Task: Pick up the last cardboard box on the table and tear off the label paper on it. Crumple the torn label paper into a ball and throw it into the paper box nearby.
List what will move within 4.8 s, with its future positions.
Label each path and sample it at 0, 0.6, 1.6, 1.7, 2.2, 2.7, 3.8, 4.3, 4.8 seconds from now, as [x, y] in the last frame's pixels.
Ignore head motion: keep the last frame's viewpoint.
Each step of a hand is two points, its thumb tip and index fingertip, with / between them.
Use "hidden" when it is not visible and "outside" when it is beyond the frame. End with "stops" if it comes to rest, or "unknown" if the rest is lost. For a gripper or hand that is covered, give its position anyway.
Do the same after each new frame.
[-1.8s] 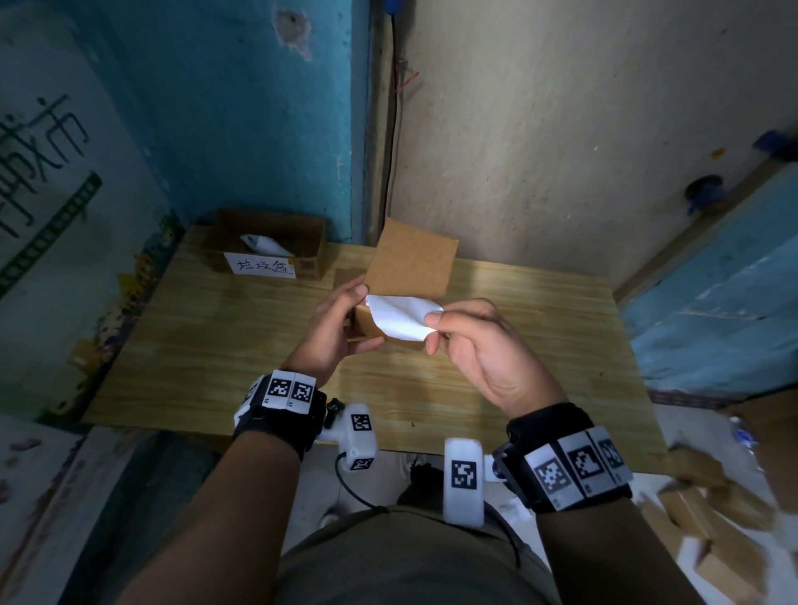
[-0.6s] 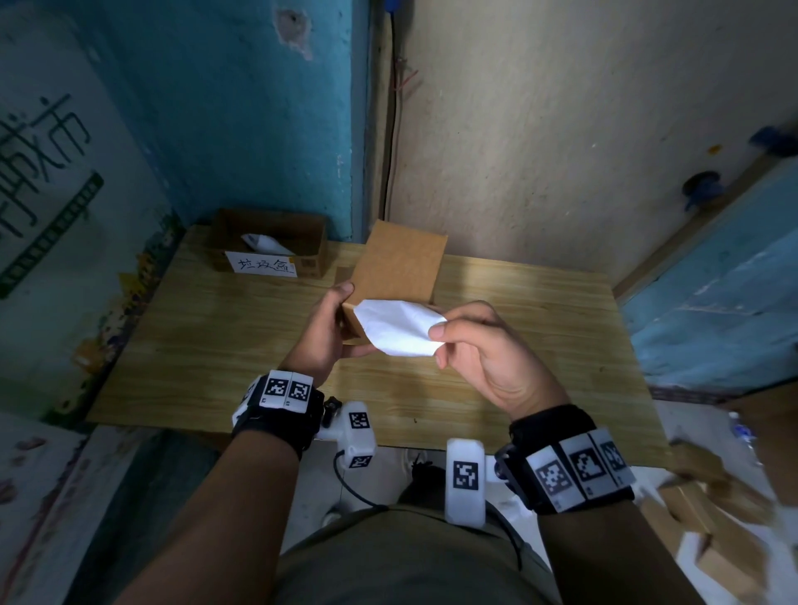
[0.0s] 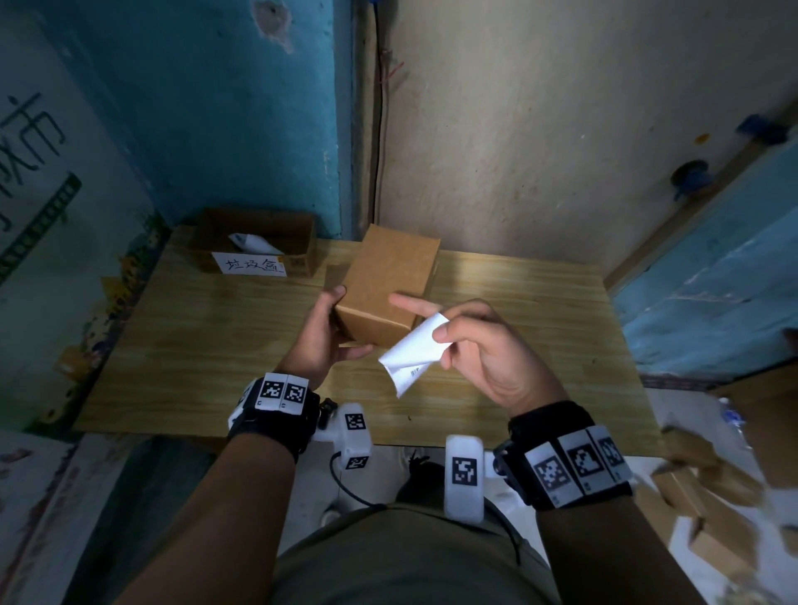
tall brown cardboard box: [388, 284] [412, 290] [463, 293] [469, 294] [482, 336] stops
white label paper: [414, 352] [422, 318] [468, 288] [476, 286] [497, 299] [493, 305] [390, 274] [366, 267] [320, 245]
left hand: [340, 289]/[358, 294] [377, 288]/[392, 304] [437, 300]/[446, 294] [444, 301]/[451, 294] [472, 315]/[480, 309] [457, 303]/[470, 289] [358, 273]/[360, 269] [338, 271]/[338, 265] [298, 261]/[298, 257]
right hand: [432, 339]/[449, 350] [447, 318]/[416, 307] [478, 288]/[464, 285] [485, 285]/[472, 284] [515, 287]/[499, 297] [507, 301]/[497, 311] [441, 241]/[411, 275] [407, 242]/[388, 268] [383, 235]/[368, 249]

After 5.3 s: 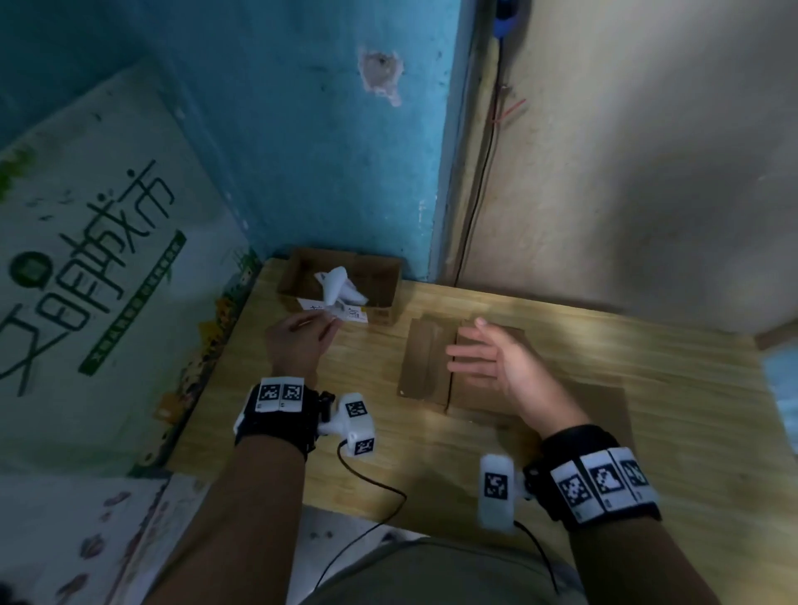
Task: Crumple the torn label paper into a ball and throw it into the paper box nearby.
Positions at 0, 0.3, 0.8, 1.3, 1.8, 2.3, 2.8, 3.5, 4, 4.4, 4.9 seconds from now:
white label paper: [334, 286] [357, 274] [376, 277] [378, 275] [352, 278] [350, 279] [340, 282] stops
left hand: [328, 318]/[328, 312] [353, 300]/[350, 296] [370, 297]/[373, 289] [377, 287]/[376, 279] [375, 287]/[372, 286] [374, 286]/[370, 285] [349, 288]/[331, 276] [355, 284]/[345, 274] [368, 305]/[368, 294] [365, 285]/[373, 275] [399, 282]/[406, 268]
right hand: [477, 318]/[455, 328] [497, 319]/[475, 328] [510, 330]/[495, 336] [516, 338]/[502, 346] [521, 337]/[502, 347] [521, 338]/[503, 348] [518, 340]/[503, 349] [518, 341]/[501, 351] [520, 343]/[504, 352] [529, 345]/[513, 352] [542, 347]/[521, 352]

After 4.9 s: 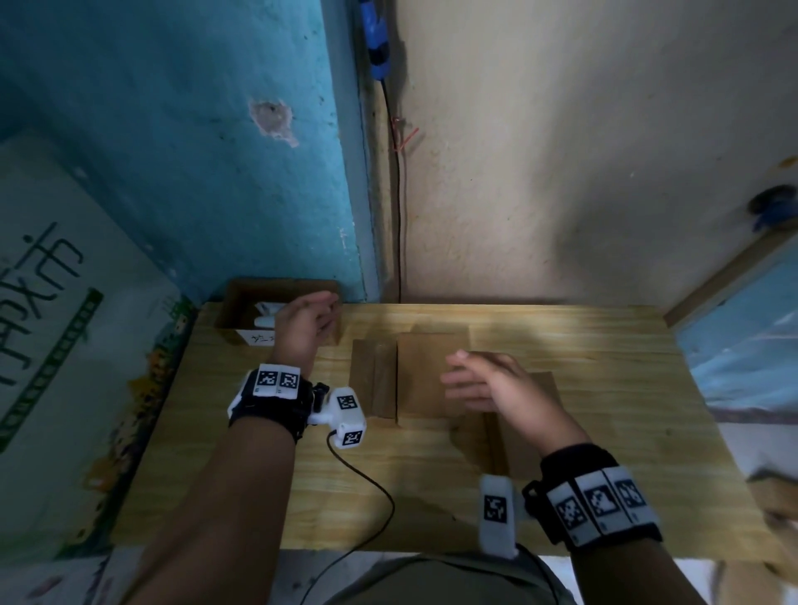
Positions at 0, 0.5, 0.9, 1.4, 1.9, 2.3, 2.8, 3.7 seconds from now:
tall brown cardboard box: [525, 419] [525, 419] [525, 419] [521, 423] [518, 407] [525, 399] [526, 389] [519, 386]
wide flat cardboard box: [431, 375] [431, 375] [431, 375] [431, 375] [432, 375] [453, 386] [464, 389] [458, 390]
narrow taped cardboard box: [373, 379] [373, 379] [373, 379] [373, 379] [373, 379] [373, 379] [373, 379] [400, 387]
left hand: [326, 308]/[331, 294] [350, 321]/[357, 311] [387, 354]/[392, 330] [424, 375]/[413, 342] [432, 399]/[424, 350] [450, 411]/[446, 360] [458, 411]/[447, 361] [417, 415]/[401, 361]
right hand: [458, 349]/[444, 356] [471, 355]/[457, 358] [489, 362]/[490, 346] [499, 419]/[521, 361] [501, 420]/[526, 368] [498, 410]/[531, 364] [474, 420]/[528, 358] [472, 419]/[521, 356]

